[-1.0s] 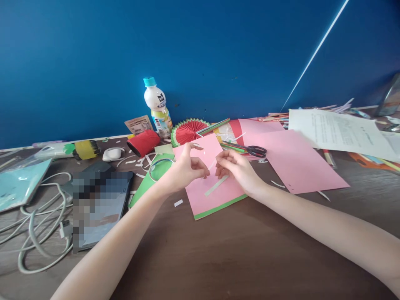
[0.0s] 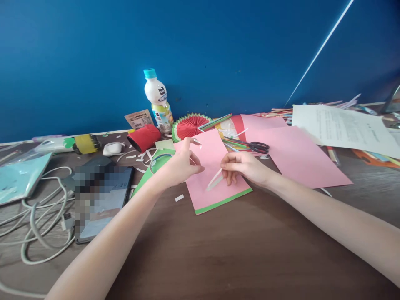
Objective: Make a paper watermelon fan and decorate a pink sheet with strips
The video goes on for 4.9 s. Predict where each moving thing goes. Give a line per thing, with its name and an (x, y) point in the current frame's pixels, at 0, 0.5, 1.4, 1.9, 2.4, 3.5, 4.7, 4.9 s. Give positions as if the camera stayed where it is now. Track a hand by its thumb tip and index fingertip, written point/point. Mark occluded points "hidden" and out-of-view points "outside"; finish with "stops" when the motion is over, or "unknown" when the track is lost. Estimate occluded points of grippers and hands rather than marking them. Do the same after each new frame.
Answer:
left hand: (203, 170)/(201, 148) (207, 179)/(206, 154) (209, 187)/(210, 158) (209, 188)/(211, 161) (209, 189)/(211, 162) (208, 189)/(210, 162) (208, 189)/(210, 162) (206, 186)/(207, 157)
right hand: (219, 167)/(224, 171) (217, 172)/(221, 175) (218, 173)/(221, 176) (220, 174)/(223, 176) (221, 174)/(226, 177) (224, 177)/(228, 179) (226, 172)/(236, 169) (225, 175)/(235, 170)

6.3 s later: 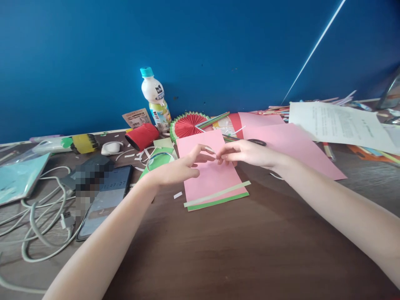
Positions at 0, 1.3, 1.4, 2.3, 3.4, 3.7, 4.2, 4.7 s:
left hand: (196, 175)/(215, 155) (205, 195)/(206, 198) (205, 196)/(206, 199) (207, 191)/(206, 199) (213, 193)/(208, 197) stops
right hand: (223, 157)/(215, 159) (229, 194)/(236, 193) (230, 194)/(236, 193) (229, 194)/(236, 193) (230, 194)/(238, 192) (233, 191)/(239, 191) (232, 190)/(239, 187) (230, 190)/(239, 187)

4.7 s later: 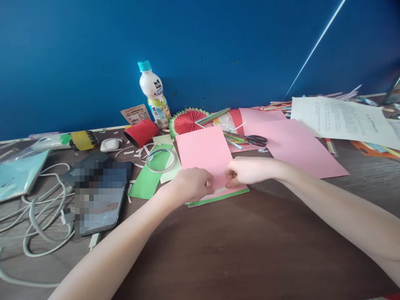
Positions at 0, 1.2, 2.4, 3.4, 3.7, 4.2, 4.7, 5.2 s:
pale green paper strip: (218, 191) (216, 184) (225, 167) (223, 165) (221, 161) (218, 155) (221, 158) (225, 161)
left hand: (212, 190)/(209, 192) (211, 183)/(207, 188) (219, 165)/(220, 172) (218, 165)/(219, 172) (204, 162)/(205, 167) (163, 150)/(160, 155) (183, 144)/(187, 145) (211, 171)/(210, 173)
right hand: (230, 186)/(239, 183) (243, 185)/(250, 178) (230, 168)/(229, 172) (231, 164)/(227, 172) (235, 159)/(226, 165) (239, 150)/(236, 157) (240, 153)/(232, 158) (243, 154)/(238, 161)

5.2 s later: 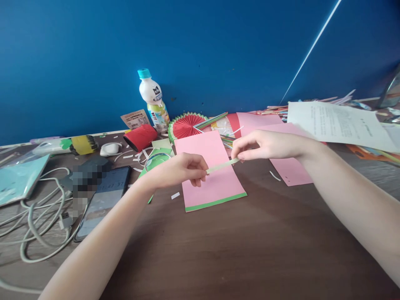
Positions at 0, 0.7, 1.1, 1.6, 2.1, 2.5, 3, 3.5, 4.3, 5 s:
pale green paper strip: (222, 166) (214, 175) (215, 173) (216, 174) (213, 171) (216, 164) (211, 172) (208, 179) (211, 179) (211, 185)
left hand: (208, 175)/(207, 177) (208, 175)/(209, 174) (210, 172)/(212, 176) (213, 172)/(214, 177) (201, 169)/(206, 172) (156, 156)/(153, 161) (200, 156)/(205, 167) (204, 175)/(204, 185) (201, 188)/(198, 192) (196, 191)/(190, 195)
right hand: (238, 159)/(235, 165) (218, 178)/(214, 180) (219, 177)/(214, 181) (219, 177)/(215, 182) (221, 176)/(218, 179) (224, 170)/(222, 173) (222, 174)/(217, 178) (227, 175)/(218, 180) (228, 174)/(217, 178) (228, 183)/(224, 182)

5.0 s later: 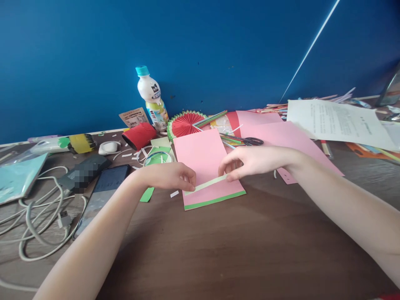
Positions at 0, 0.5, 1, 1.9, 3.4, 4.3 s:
pale green paper strip: (209, 183) (214, 184) (214, 194) (215, 197) (220, 199) (220, 199)
left hand: (195, 189)/(189, 193) (192, 191)/(184, 193) (190, 203)/(194, 196) (191, 205)/(190, 205) (190, 205)/(189, 206) (188, 204)/(188, 204)
right hand: (227, 182)/(223, 180) (237, 181)/(240, 187) (238, 191)/(243, 187) (236, 194)/(242, 191) (235, 197)/(241, 194) (236, 197)/(241, 194)

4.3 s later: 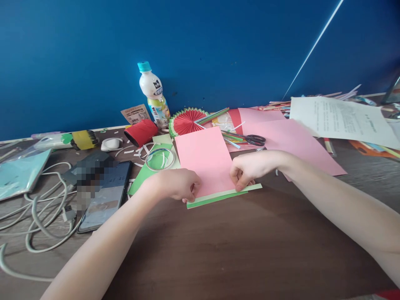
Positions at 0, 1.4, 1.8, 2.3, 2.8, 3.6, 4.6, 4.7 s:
right hand: (237, 193)/(242, 190) (239, 192)/(243, 190) (239, 191)/(243, 190) (240, 193)/(243, 189) (240, 192)/(243, 189) (238, 190)/(249, 184) stops

